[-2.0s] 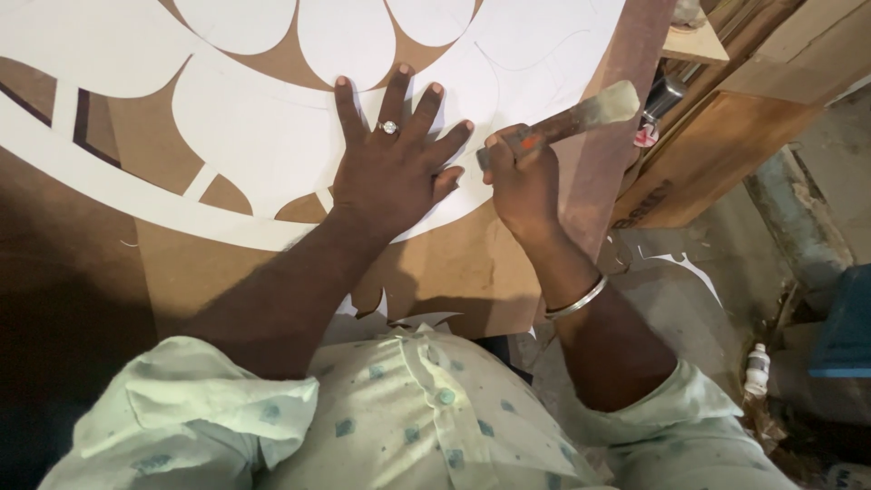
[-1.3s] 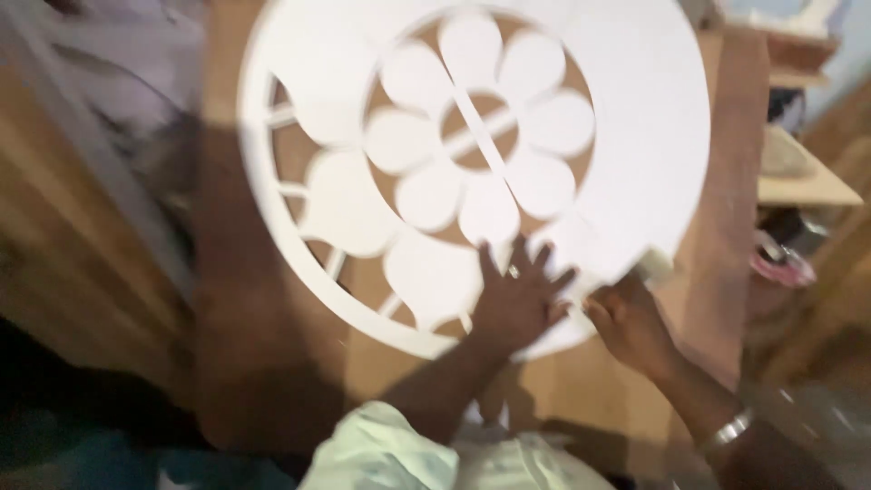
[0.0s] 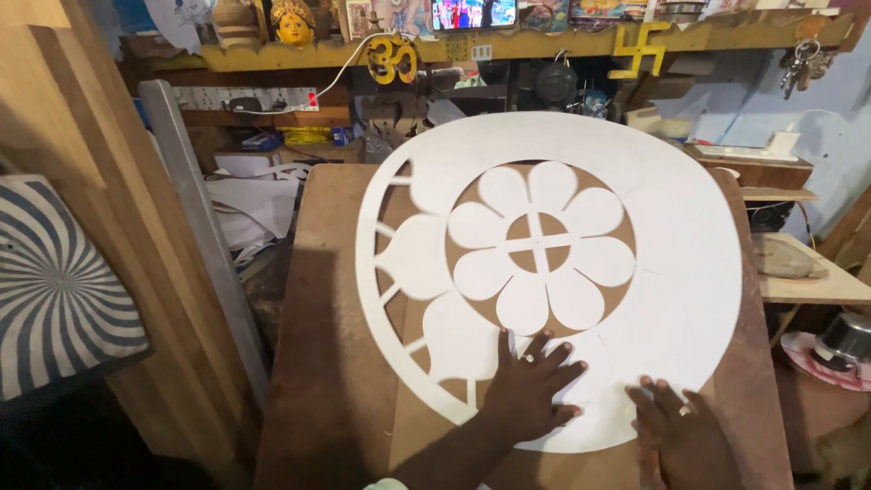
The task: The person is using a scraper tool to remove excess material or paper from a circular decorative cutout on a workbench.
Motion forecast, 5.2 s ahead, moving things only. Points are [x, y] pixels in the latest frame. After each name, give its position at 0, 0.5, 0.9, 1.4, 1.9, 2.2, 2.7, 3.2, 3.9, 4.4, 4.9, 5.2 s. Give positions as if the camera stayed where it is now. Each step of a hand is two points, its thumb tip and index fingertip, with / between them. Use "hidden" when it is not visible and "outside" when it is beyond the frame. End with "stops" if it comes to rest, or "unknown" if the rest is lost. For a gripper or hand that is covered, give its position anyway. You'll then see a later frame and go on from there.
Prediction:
white circular floral paper cutout: [538, 244] [575, 237] stops
flat metal scraper blade with orange mark: [649, 460] [616, 473] stops
left hand: [580, 416]/[582, 364] [551, 408]/[567, 353] [549, 403]/[565, 351] [554, 401]/[564, 352] stops
right hand: [649, 425]/[639, 384] [616, 459]/[602, 414] [610, 451]/[598, 411] [609, 443]/[598, 412] [611, 443]/[600, 413] [610, 445]/[602, 413] [608, 444]/[603, 414] [609, 440]/[607, 415] [608, 442]/[607, 413] [605, 442]/[606, 413] [614, 441]/[609, 416] [617, 440]/[611, 417]

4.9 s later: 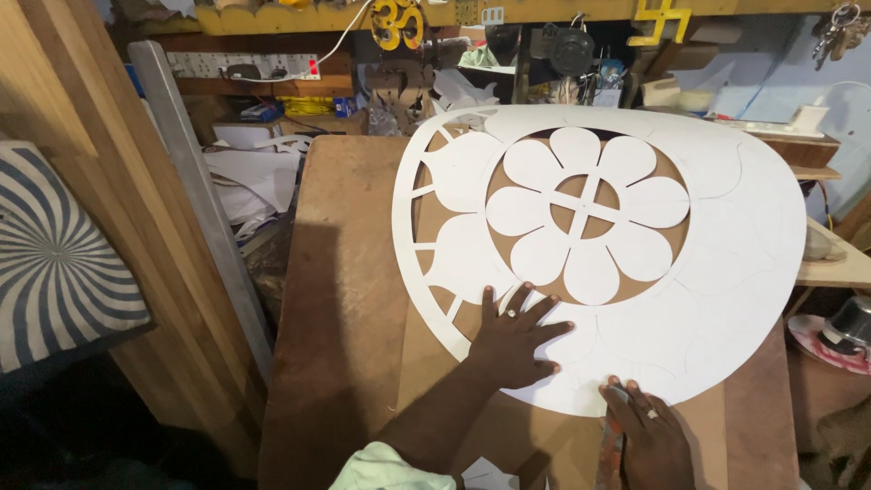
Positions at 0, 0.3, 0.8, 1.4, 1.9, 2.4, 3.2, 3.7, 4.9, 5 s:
white circular floral paper cutout: [584, 207] [585, 208] [581, 217] [592, 280] [589, 281] [588, 283] [592, 295] [591, 301] [585, 297] [584, 296]
flat metal scraper blade with orange mark: [611, 444] [612, 445] [628, 464] [655, 394] [629, 361] [626, 361] [614, 347] [610, 354] [609, 369] [608, 369]
left hand: [558, 372]/[568, 324] [558, 373]/[569, 325] [553, 385]/[566, 335] [562, 394]/[577, 338] stops
right hand: [615, 415]/[612, 391] [619, 415]/[613, 392] [616, 424]/[616, 396] [598, 389]/[592, 381] [585, 371]/[585, 374] [581, 372]/[581, 375] [576, 370]/[579, 371] [576, 379]/[574, 376] [578, 398]/[580, 397] [578, 397]/[579, 397]

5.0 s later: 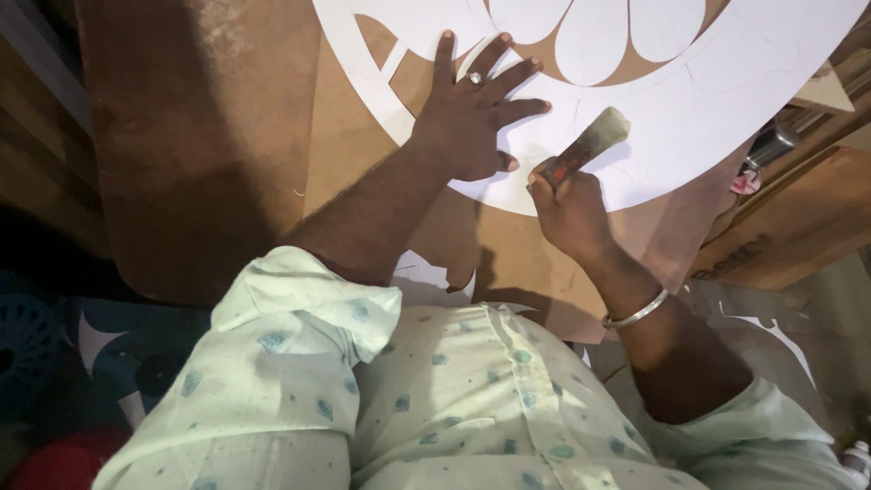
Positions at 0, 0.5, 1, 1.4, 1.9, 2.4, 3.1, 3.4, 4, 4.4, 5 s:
white circular floral paper cutout: [589, 45] [587, 28] [587, 26] [590, 27] [587, 29] [588, 33] [588, 39] [586, 42] [581, 43] [583, 29] [586, 24]
flat metal scraper blade with orange mark: [580, 151] [606, 154] [596, 142] [587, 125] [582, 157] [610, 145] [602, 127] [596, 130] [585, 157] [606, 158] [601, 144]
right hand: [534, 180]/[532, 180] [543, 166]/[539, 171] [536, 154]/[533, 157] [531, 161]/[532, 161] [530, 183]/[532, 182] [548, 154]/[544, 162] [545, 150]/[543, 150] [543, 159]/[541, 158] [536, 185]/[537, 185] [546, 179]/[544, 181] [542, 155]/[538, 160]

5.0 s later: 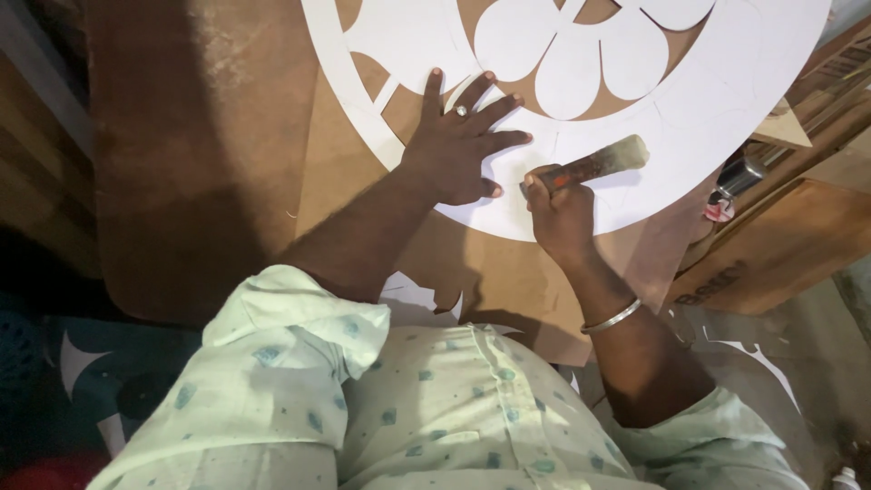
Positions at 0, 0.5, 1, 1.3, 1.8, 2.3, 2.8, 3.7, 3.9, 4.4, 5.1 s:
white circular floral paper cutout: [569, 60] [574, 33] outside outside outside [672, 157] [668, 169] [638, 172] [636, 171] [634, 170] [626, 171]
flat metal scraper blade with orange mark: [585, 169] [571, 161] [554, 179] [613, 240] [574, 267] [515, 287] [598, 245] [549, 144] [547, 143] [545, 143] [536, 130]
left hand: [497, 198]/[525, 138] [499, 195]/[525, 136] [494, 196]/[522, 131] [487, 210]/[527, 130] [467, 214]/[529, 139] [459, 149]/[507, 67] [451, 212]/[456, 126] [461, 221]/[462, 143] [460, 221]/[461, 142] [458, 224]/[459, 144] [455, 222]/[454, 145]
right hand: [530, 178]/[526, 183] [525, 193]/[528, 193] [521, 206]/[525, 215] [582, 188]/[583, 164] [563, 227]/[563, 195] [501, 272]/[496, 246] [547, 227]/[536, 225] [498, 147]/[492, 155] [496, 146]/[491, 154] [493, 147]/[488, 153] [485, 145]/[482, 160]

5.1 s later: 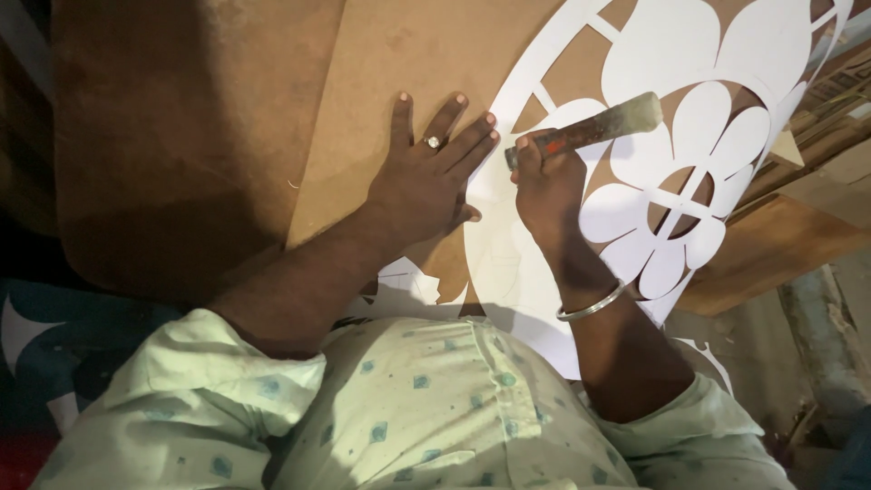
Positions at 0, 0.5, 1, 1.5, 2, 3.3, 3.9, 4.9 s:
white circular floral paper cutout: [679, 203] [674, 205] [670, 205] [673, 206] [674, 205] [724, 197] [716, 199] [709, 201]
flat metal scraper blade with orange mark: [584, 133] [577, 138] [570, 146] [565, 155] [559, 162] [597, 206] [586, 205] [578, 208]
left hand: [475, 220]/[491, 135] [474, 219]/[487, 136] [473, 219]/[485, 136] [472, 219]/[486, 136] [472, 218]/[486, 133] [513, 145]/[497, 94] [511, 147]/[502, 131] [499, 163]/[510, 139]
right hand: [524, 140]/[515, 155] [518, 146]/[510, 162] [512, 154]/[507, 165] [509, 167]/[504, 176] [505, 177]/[501, 184] [547, 192]/[540, 186] [535, 188]/[530, 180] [528, 192]/[523, 181]

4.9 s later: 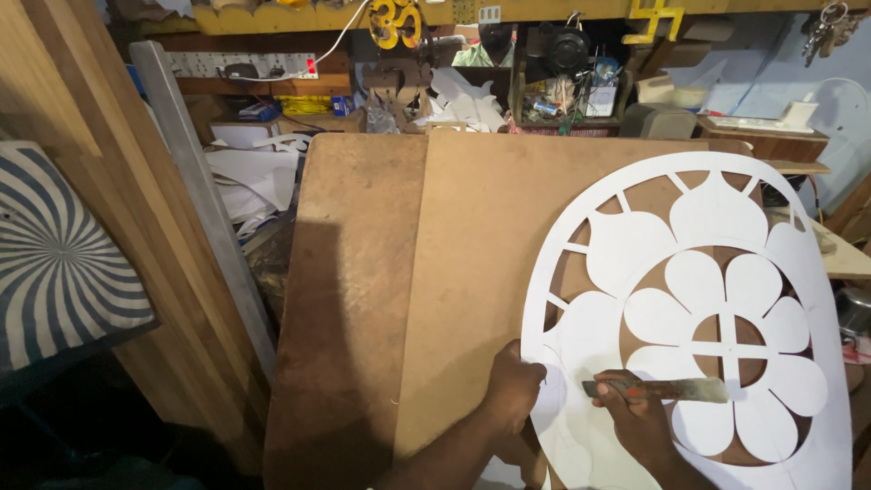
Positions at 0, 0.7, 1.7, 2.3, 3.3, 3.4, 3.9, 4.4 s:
white circular floral paper cutout: [727, 350] [728, 349] [725, 352] [724, 353] [735, 378] [735, 375] [741, 371] [748, 371]
flat metal scraper blade with orange mark: [655, 389] [653, 390] [650, 397] [650, 398] [670, 427] [668, 428] [665, 429] [661, 452]
left hand: [543, 370]/[548, 351] [543, 370]/[545, 354] [542, 358]/[519, 322] [557, 398]/[557, 362] [552, 468]/[556, 425] [551, 471]/[555, 429] [552, 471]/[553, 427] [559, 474]/[543, 409]
right hand: [601, 387]/[594, 380] [599, 387]/[594, 379] [595, 393]/[592, 385] [595, 394]/[592, 386] [608, 419]/[606, 413] [606, 417]/[603, 410] [609, 420]/[607, 408] [606, 429]/[603, 416]

